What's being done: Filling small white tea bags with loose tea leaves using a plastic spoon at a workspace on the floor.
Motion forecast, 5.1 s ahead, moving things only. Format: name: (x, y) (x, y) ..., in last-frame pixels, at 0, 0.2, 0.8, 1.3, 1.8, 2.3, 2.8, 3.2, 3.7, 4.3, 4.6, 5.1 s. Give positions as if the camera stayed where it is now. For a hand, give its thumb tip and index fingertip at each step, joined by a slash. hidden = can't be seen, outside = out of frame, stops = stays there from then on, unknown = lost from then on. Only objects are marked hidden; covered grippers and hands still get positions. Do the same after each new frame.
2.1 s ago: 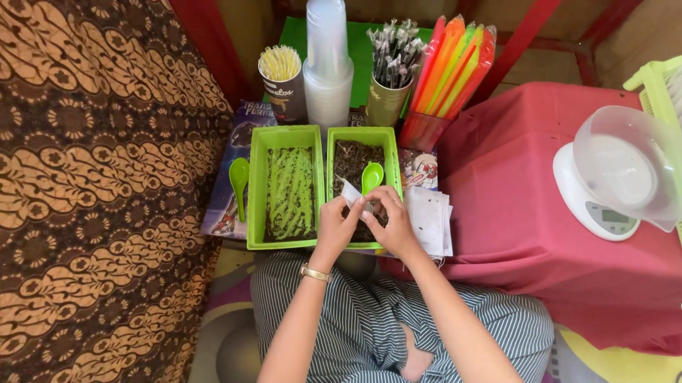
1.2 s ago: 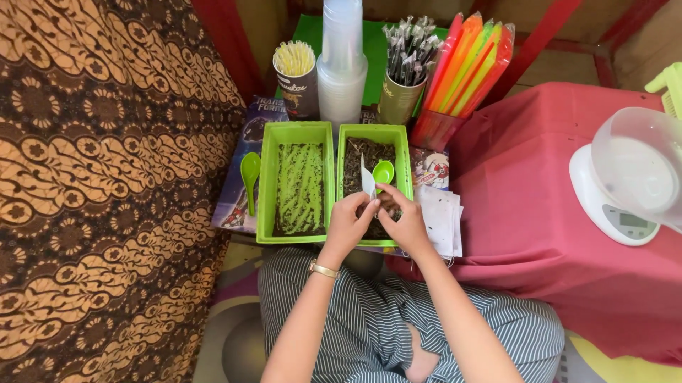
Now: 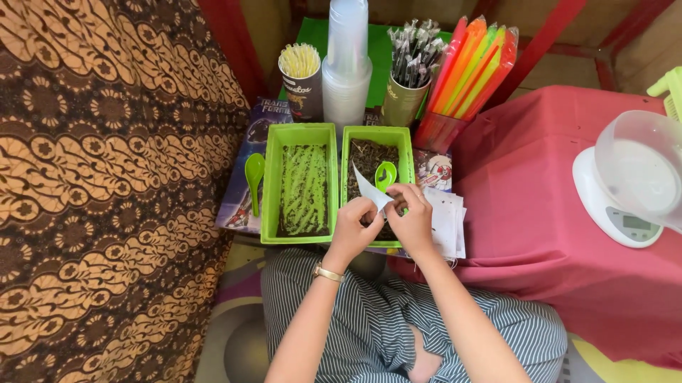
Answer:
small white tea bag: (371, 190) (383, 175) (386, 185) (387, 183) (375, 198) (372, 200) (360, 201) (338, 194) (339, 192) (354, 195) (353, 195) (339, 192)
green plastic spoon: (385, 178) (385, 178) (385, 178) (385, 178) (385, 178) (385, 178) (385, 178) (385, 178) (385, 185) (398, 196) (398, 197) (404, 198)
left hand: (379, 213)/(369, 223) (381, 210)/(371, 218) (362, 188)/(366, 196) (359, 189)/(359, 181) (381, 208)/(369, 183) (379, 211)/(371, 185) (374, 204)/(360, 181) (358, 198)/(335, 179) (356, 195)/(329, 181) (366, 201)/(348, 178) (366, 201)/(350, 180) (354, 194)/(346, 180)
right hand: (393, 202)/(388, 191) (400, 187)/(392, 181) (407, 177)/(402, 166) (419, 176)/(411, 167) (389, 192)/(384, 173) (388, 206)/(379, 197) (385, 192)/(374, 188) (387, 211)/(376, 208) (384, 207)/(375, 202) (407, 201)/(404, 193) (407, 201)/(404, 194) (417, 195)/(414, 188)

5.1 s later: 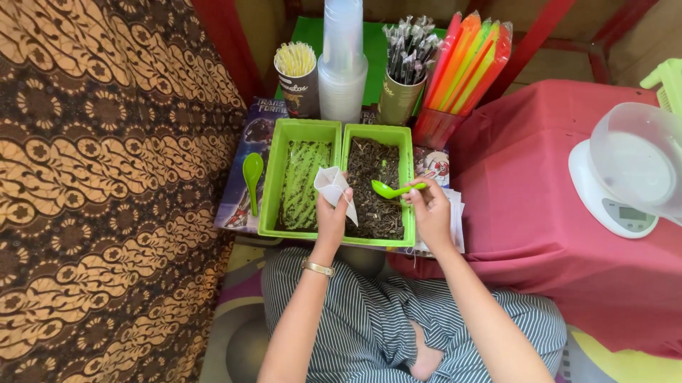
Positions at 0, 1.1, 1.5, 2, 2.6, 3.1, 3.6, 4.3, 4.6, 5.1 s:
small white tea bag: (334, 188) (343, 197) (352, 199) (348, 197) (341, 197) (343, 196) (348, 197) (355, 198) (357, 199) (369, 199)
green plastic spoon: (394, 191) (389, 213) (398, 194) (394, 205) (386, 216) (395, 196) (388, 213) (394, 218) (398, 212) (422, 186)
left hand: (349, 190)/(341, 176) (361, 194)/(348, 178) (365, 198)/(350, 177) (363, 196)/(350, 177) (358, 193)/(345, 178) (360, 193)/(347, 177) (364, 198)/(348, 178) (372, 203)/(348, 175) (373, 204)/(350, 176) (379, 211)/(362, 175)
right hand: (412, 189)/(409, 183) (411, 193)/(405, 190) (427, 181)/(423, 178) (414, 188)/(410, 186) (405, 192)/(400, 193) (413, 181)/(410, 178) (403, 194)/(398, 193) (410, 210)/(407, 212) (424, 206)/(418, 202) (464, 183)/(458, 176)

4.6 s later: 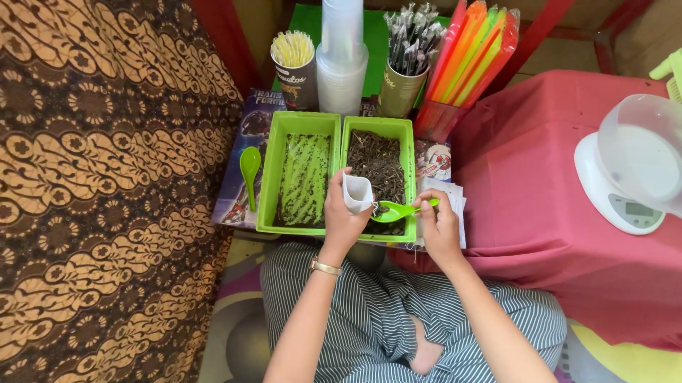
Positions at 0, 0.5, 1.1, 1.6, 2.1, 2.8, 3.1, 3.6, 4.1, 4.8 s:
small white tea bag: (358, 194) (370, 193) (373, 197) (355, 193) (349, 194) (374, 184) (377, 190) (381, 192) (382, 192) (380, 186)
green plastic spoon: (402, 211) (429, 186) (399, 188) (399, 212) (384, 218) stops
left hand: (374, 198)/(350, 170) (380, 205)/(363, 169) (383, 208)/(368, 173) (368, 201)/(358, 169) (365, 196)/(351, 169) (370, 205)/(366, 180) (377, 205)/(375, 192) (374, 200)/(375, 198) (367, 196)/(371, 210) (382, 212)/(372, 193)
right hand: (426, 201)/(421, 196) (469, 178)/(463, 171) (422, 202)/(413, 199) (424, 201)/(416, 192) (361, 236)/(374, 223) (393, 199)/(392, 189) (395, 199)/(393, 189) (390, 197)/(389, 199) (395, 197)/(393, 204) (395, 196)/(391, 195)

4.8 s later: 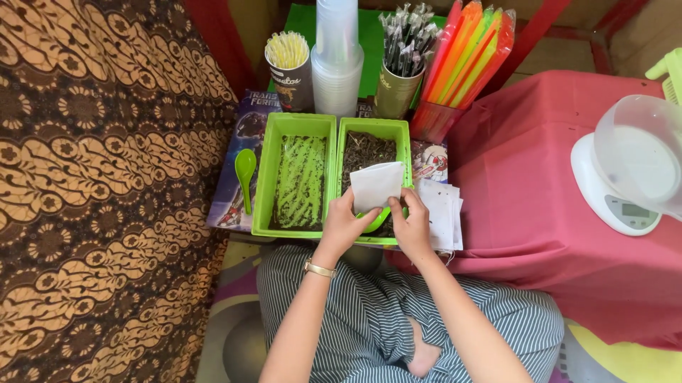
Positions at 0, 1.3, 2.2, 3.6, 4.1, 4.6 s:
small white tea bag: (376, 186) (377, 196) (382, 205) (336, 187) (335, 184) (345, 186)
green plastic spoon: (377, 219) (377, 219) hidden (374, 216) (375, 219) (393, 213)
left hand: (378, 213)/(368, 193) (374, 210)/(377, 199) (378, 217)/(381, 188) (353, 191)/(340, 175) (349, 192)/(333, 175) (352, 197)/(341, 175)
right hand: (391, 196)/(387, 195) (385, 194)/(385, 190) (393, 210)/(383, 206) (396, 219)/(393, 210) (391, 227)/(383, 223) (424, 206)/(417, 204)

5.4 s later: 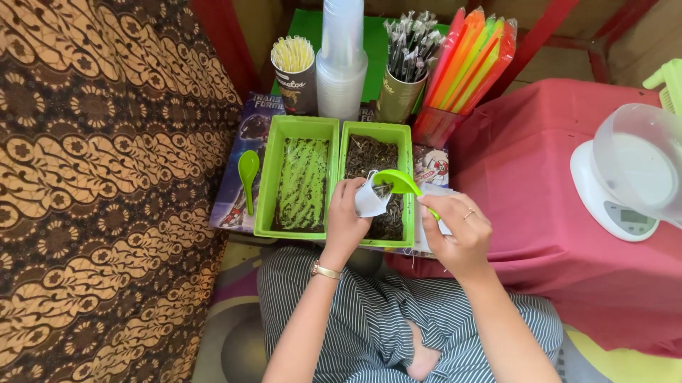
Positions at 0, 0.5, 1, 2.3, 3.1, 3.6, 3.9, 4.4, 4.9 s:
small white tea bag: (371, 198) (355, 190) (363, 198) (381, 191) (386, 196) (382, 198) (384, 201) (377, 192) (376, 197)
green plastic spoon: (407, 186) (405, 204) (391, 218) (382, 222) stops
left hand: (368, 210)/(366, 183) (367, 194)/(369, 185) (365, 201)/(378, 189) (372, 213)/(372, 200) (371, 212)/(371, 202) (373, 211)/(372, 199) (377, 214)/(375, 198) (373, 211)/(371, 198) (373, 209)/(370, 194)
right hand: (423, 200)/(417, 200) (436, 199)/(428, 197) (409, 206)/(416, 193) (380, 210)/(385, 205) (383, 211)/(386, 203) (385, 211)/(385, 199) (385, 211)/(383, 206) (391, 206)/(388, 203) (391, 205)/(389, 207)

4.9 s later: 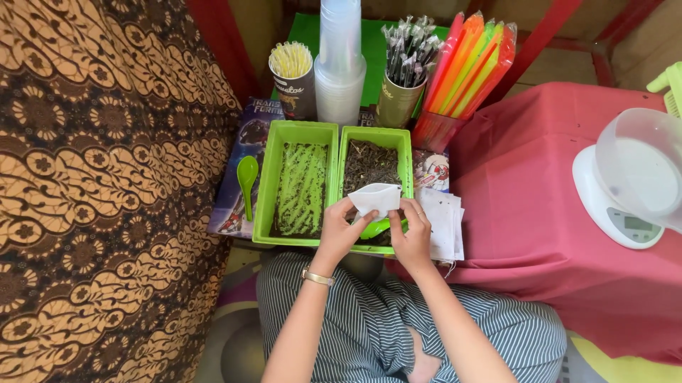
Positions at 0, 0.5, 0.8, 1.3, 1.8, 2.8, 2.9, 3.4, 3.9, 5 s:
small white tea bag: (376, 200) (380, 200) (375, 199) (388, 207) (387, 213) (370, 207) (366, 203) (346, 192) stops
green plastic spoon: (379, 227) (379, 227) (379, 227) (379, 227) (379, 227) (379, 227) (385, 223) (387, 215) (378, 221) (395, 220)
left hand: (374, 213)/(370, 198) (380, 223)/(372, 198) (380, 223)/(372, 202) (378, 222)/(384, 201) (376, 225)/(383, 205) (365, 215)/(371, 194) (361, 213)/(365, 195) (351, 198)/(348, 193) (347, 196)/(344, 193) (351, 198)/(348, 190)
right hand: (391, 208)/(389, 210) (396, 205)/(393, 210) (392, 206)/(391, 206) (401, 206)/(399, 196) (402, 220)/(394, 219) (417, 212)/(418, 195) (411, 220)/(414, 206) (408, 215)/(398, 209) (390, 232)/(381, 227) (426, 213)/(416, 211)

